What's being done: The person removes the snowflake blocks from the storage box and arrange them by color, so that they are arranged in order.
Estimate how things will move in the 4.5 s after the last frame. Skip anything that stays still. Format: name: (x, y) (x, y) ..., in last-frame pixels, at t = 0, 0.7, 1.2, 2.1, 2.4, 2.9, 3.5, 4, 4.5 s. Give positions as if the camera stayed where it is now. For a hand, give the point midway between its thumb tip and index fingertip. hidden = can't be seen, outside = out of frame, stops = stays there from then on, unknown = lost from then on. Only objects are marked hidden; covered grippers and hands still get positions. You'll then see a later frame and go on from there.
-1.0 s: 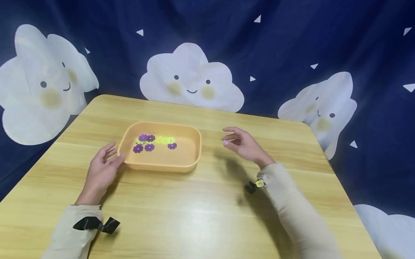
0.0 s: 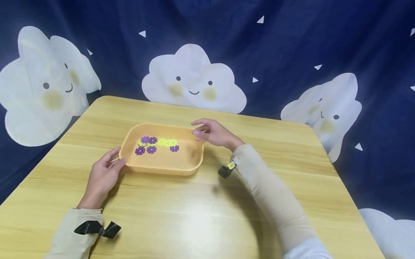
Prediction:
yellow snowflake block: (173, 142) (173, 142) (173, 142) (172, 146) (172, 146) (172, 151) (172, 152) (172, 146) (172, 143)
right hand: (191, 129) (177, 130) (169, 131) (168, 138) (169, 144) (170, 151) (171, 153) (169, 149) (168, 145)

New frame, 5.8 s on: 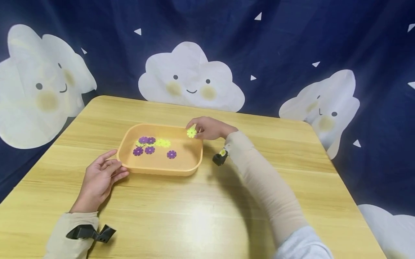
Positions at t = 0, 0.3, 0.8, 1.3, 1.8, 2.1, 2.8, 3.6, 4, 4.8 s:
yellow snowflake block: (191, 132) (201, 132) (213, 135) (222, 138) (228, 144) (231, 146) (235, 149) stops
right hand: (189, 134) (198, 134) (211, 136) (220, 139) (227, 144) (230, 147) (234, 150) (234, 152) (233, 151) (219, 142)

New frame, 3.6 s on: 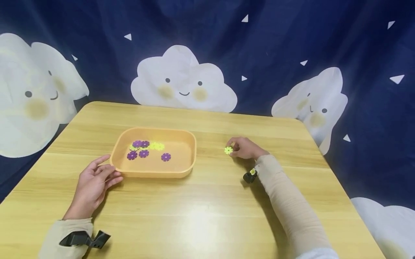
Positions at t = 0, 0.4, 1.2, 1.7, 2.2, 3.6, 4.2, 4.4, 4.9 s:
right hand: (228, 152) (226, 151) (212, 142) (201, 139) (191, 138) (165, 132) (159, 139) (157, 139) (156, 142)

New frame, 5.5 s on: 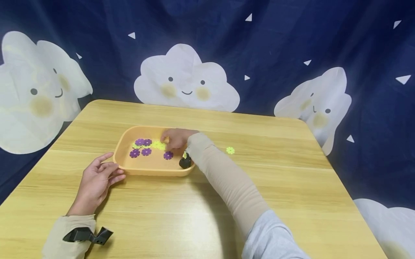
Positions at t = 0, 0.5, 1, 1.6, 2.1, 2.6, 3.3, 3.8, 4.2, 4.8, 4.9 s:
yellow snowflake block: (161, 146) (161, 149) (162, 150) (164, 151) (168, 154) (168, 154) (168, 148) (168, 144) (171, 139) (181, 133) (183, 132)
right hand: (161, 146) (160, 150) (162, 152) (162, 152) (167, 154) (167, 155) (164, 151) (164, 147) (166, 142) (176, 135) (178, 135)

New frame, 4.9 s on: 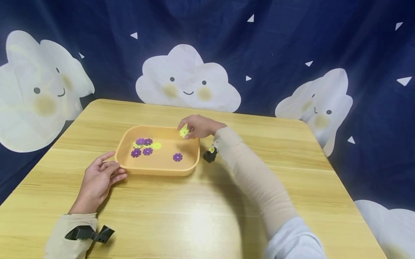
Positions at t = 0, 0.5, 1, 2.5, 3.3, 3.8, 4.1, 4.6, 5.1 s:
yellow snowflake block: (184, 132) (194, 129) (207, 130) (235, 142) (240, 149) (238, 150) stops
right hand: (180, 134) (192, 131) (205, 130) (234, 143) (238, 149) (236, 151) (236, 152) (235, 151) (231, 148)

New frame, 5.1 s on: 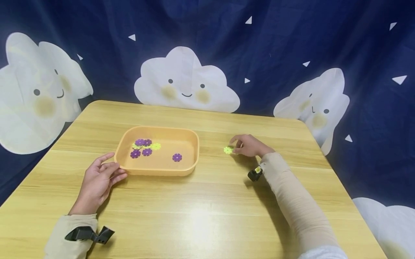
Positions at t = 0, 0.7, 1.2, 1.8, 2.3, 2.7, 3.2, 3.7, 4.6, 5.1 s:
yellow snowflake block: (156, 146) (156, 146) (156, 146) (156, 146) (156, 146) (156, 146) (156, 146) (157, 152) (160, 156) (161, 158)
right hand: (230, 148) (214, 140) (199, 137) (185, 133) (173, 132) (164, 137) (155, 146) (156, 146) (161, 157) (163, 159)

